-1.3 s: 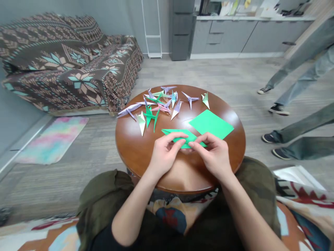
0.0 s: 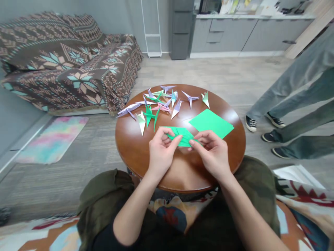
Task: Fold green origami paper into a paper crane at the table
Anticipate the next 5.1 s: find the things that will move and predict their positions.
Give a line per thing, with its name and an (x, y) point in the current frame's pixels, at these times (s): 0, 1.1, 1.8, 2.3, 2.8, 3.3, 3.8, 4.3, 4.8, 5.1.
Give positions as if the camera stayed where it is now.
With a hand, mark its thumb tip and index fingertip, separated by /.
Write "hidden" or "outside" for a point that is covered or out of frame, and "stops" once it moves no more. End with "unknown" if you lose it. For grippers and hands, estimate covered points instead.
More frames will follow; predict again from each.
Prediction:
partly folded green origami paper: (183, 137) (181, 135) (178, 135) (178, 135) (168, 131) (190, 136) (185, 145) (185, 147) (185, 144) (179, 142)
left hand: (182, 137)/(175, 138) (186, 141)/(181, 140) (184, 136)/(174, 140) (183, 137)/(170, 136) (172, 132)/(158, 122) (189, 144)/(184, 142) (186, 140)/(179, 143) (186, 139)/(180, 146) (184, 139)/(181, 142) (181, 135)/(175, 139)
right hand: (189, 141)/(196, 141) (191, 143)/(196, 145) (193, 142)/(200, 139) (189, 143)/(192, 149) (187, 147)/(184, 150) (189, 142)/(193, 142) (188, 145)/(189, 146) (187, 144)/(188, 149) (190, 147)/(191, 150) (192, 140)/(193, 140)

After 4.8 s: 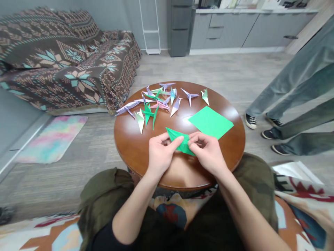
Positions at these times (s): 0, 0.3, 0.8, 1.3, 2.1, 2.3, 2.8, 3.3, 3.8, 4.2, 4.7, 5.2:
partly folded green origami paper: (184, 142) (178, 140) (186, 148) (188, 154) (188, 145) (188, 149) (199, 135) (180, 137) (188, 137) (191, 134) (193, 133) (196, 132)
left hand: (182, 137)/(180, 140) (179, 133)/(174, 137) (181, 149)/(180, 150) (183, 157)/(181, 160) (186, 146)/(179, 144) (182, 146)/(179, 144) (172, 137)/(173, 138) (178, 135)/(183, 134) (181, 134)/(183, 133) (188, 141)/(186, 134) (189, 145)/(186, 141) (188, 142)/(185, 142)
right hand: (189, 145)/(190, 148) (191, 138)/(192, 138) (190, 150)/(193, 155) unknown

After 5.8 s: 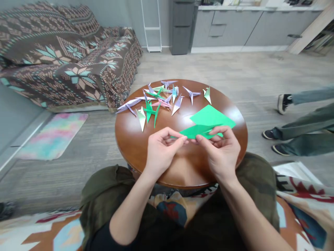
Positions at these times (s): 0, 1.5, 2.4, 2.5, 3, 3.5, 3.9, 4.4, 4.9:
partly folded green origami paper: (198, 131) (190, 137) (186, 142) (189, 147) (189, 148) (189, 149) (190, 150) (190, 149) (189, 142)
left hand: (190, 137)/(183, 139) (193, 139)/(186, 143) (190, 140)/(189, 143) (191, 144)/(191, 145) (191, 140)/(189, 141) (196, 142)/(192, 143) (196, 143)/(192, 144) (195, 144)/(192, 146) (187, 140)/(184, 140)
right hand: (196, 135)/(209, 136) (186, 144)/(189, 146) (188, 141)/(190, 140) (192, 139)/(196, 135) (193, 138)/(199, 129) (191, 140)/(195, 140) (191, 140)/(194, 141) (201, 131)/(196, 139) (199, 134)/(201, 138)

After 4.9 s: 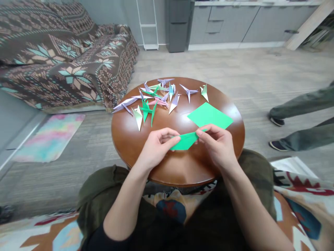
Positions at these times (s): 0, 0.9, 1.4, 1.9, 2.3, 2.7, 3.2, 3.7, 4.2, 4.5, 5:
partly folded green origami paper: (185, 141) (179, 139) (180, 139) (179, 142) (176, 144) (179, 149) (181, 150) (179, 146) (197, 129) (191, 126) (185, 131)
left hand: (184, 139)/(181, 138) (188, 137)/(184, 136) (171, 127)/(170, 128) (185, 139)/(181, 141) (170, 132)/(169, 131) (178, 148)/(180, 151) (176, 149)/(177, 151) (173, 144)/(174, 145) (167, 136)/(166, 133) (189, 143)/(178, 119) (185, 138)/(185, 138)
right hand: (195, 132)/(197, 136) (186, 140)/(186, 142) (188, 140)/(189, 143) (184, 142)/(186, 145) (186, 146)/(187, 150) (183, 149)/(185, 154) (190, 150)/(190, 152) (193, 142)/(193, 136) (206, 128)/(209, 129) (198, 129)/(203, 130) (189, 143)/(190, 141)

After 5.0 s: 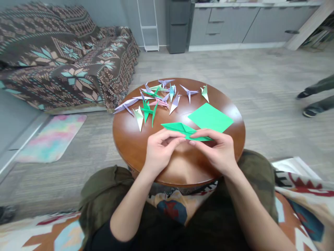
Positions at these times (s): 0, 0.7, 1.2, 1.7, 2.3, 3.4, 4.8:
partly folded green origami paper: (185, 131) (183, 133) (183, 133) (178, 133) (179, 132) (175, 132) (188, 135)
left hand: (185, 138)/(185, 138) (185, 135)/(182, 139) (192, 140)/(194, 133) (186, 135)/(186, 131) (187, 137)/(180, 139) (181, 133)/(167, 131) (181, 143)/(184, 140)
right hand: (189, 143)/(190, 141) (184, 138)/(195, 142) (188, 139)/(194, 137) (191, 139)/(196, 136) (192, 140)/(197, 145) (193, 140)/(194, 142) (199, 133)/(207, 119)

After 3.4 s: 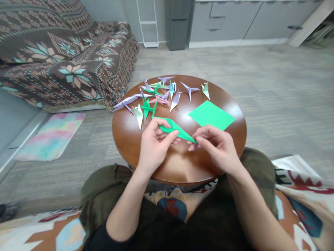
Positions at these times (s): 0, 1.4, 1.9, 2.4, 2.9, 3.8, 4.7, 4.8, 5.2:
partly folded green origami paper: (175, 130) (189, 133) (191, 147) (189, 150) (190, 151) (192, 149) (185, 144) (187, 144) (182, 141)
left hand: (182, 131)/(168, 129) (182, 141)/(184, 138) (191, 140)/(183, 139) (182, 134)/(181, 136) (183, 133)/(181, 135) (178, 128)/(176, 131) (185, 131)/(179, 136) (191, 135)/(183, 141) (181, 129)/(175, 138)
right hand: (195, 138)/(195, 140) (200, 131)/(208, 116) (184, 145)/(187, 147) (181, 146)/(187, 150) (183, 142)/(186, 148) (185, 140)/(189, 146) (187, 141)/(188, 145) (188, 142)/(189, 145) (190, 143)/(189, 144)

